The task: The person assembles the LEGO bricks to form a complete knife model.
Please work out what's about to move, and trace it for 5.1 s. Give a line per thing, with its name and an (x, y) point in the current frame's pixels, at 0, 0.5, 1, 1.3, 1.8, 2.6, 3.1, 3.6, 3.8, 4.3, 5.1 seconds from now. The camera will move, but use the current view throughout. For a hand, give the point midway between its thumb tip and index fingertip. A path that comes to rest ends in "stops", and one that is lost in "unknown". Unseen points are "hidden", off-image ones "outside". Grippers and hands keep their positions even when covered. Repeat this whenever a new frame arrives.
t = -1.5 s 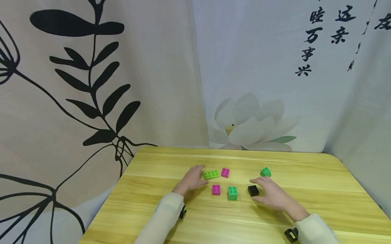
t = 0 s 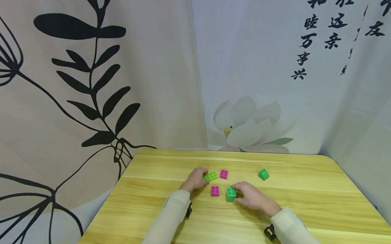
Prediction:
long lime green LEGO brick: (211, 176) (207, 180) (202, 186) (200, 191) (206, 198) (226, 204) (232, 205) (236, 206) stops
square green LEGO brick: (231, 195) (234, 198) (237, 203) (240, 206) (240, 209) (240, 211) (238, 214) stops
left hand: (205, 177) (201, 181) (196, 187) (196, 192) (202, 199) (221, 206) (228, 207) (232, 208) stops
right hand: (228, 193) (231, 197) (234, 204) (236, 207) (237, 211) (236, 212) stops

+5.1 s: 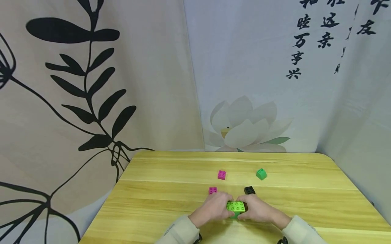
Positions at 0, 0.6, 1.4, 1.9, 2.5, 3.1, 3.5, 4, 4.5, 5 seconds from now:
left hand: (230, 211) (230, 211) (231, 208) (230, 209) (230, 209) (230, 209) (230, 210) (221, 207) (209, 190) (211, 192)

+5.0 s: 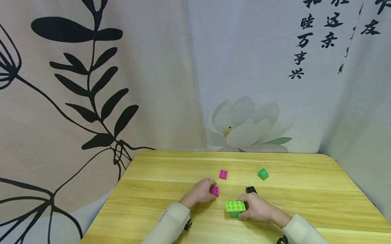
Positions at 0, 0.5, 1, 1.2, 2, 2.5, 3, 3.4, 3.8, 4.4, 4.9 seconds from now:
square magenta LEGO brick: (214, 191) (214, 193) (214, 195) (214, 194) (224, 193) (231, 198) (234, 202) stops
left hand: (213, 191) (212, 195) (212, 198) (213, 198) (224, 196) (231, 202) (234, 205) stops

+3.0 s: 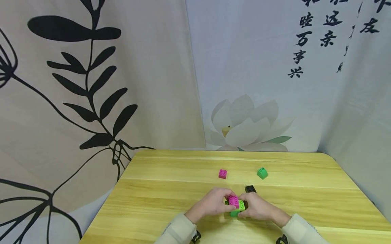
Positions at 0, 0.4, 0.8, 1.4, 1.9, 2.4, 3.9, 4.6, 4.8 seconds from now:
right hand: (232, 212) (232, 212) (232, 212) (232, 212) (232, 212) (232, 213) (244, 195) (246, 189) (246, 189)

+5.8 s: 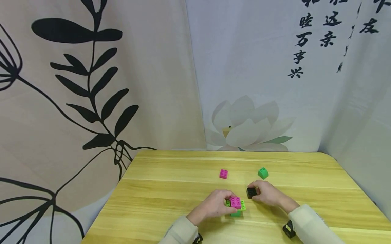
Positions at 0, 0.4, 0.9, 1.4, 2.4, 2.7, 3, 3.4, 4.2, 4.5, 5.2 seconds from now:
long lime green LEGO brick: (243, 205) (242, 205) (241, 205) (241, 206) (228, 202) stops
square black LEGO brick: (252, 192) (250, 193) (248, 193) (243, 194) (237, 199) stops
right hand: (246, 192) (244, 193) (242, 193) (238, 196) (231, 200) stops

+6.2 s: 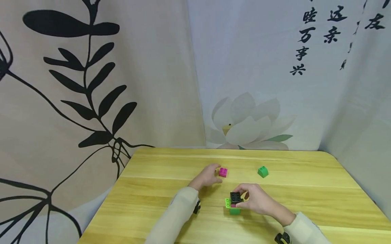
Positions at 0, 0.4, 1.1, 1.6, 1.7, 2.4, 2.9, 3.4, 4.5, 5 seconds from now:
square magenta LEGO brick: (223, 172) (223, 172) (223, 176) (223, 179) (223, 179) (225, 183) (229, 186) (234, 190) (236, 192) (236, 192)
left hand: (218, 173) (221, 171) (220, 178) (222, 181) (222, 181) (223, 183) (227, 186) (230, 190) (232, 192) (232, 193)

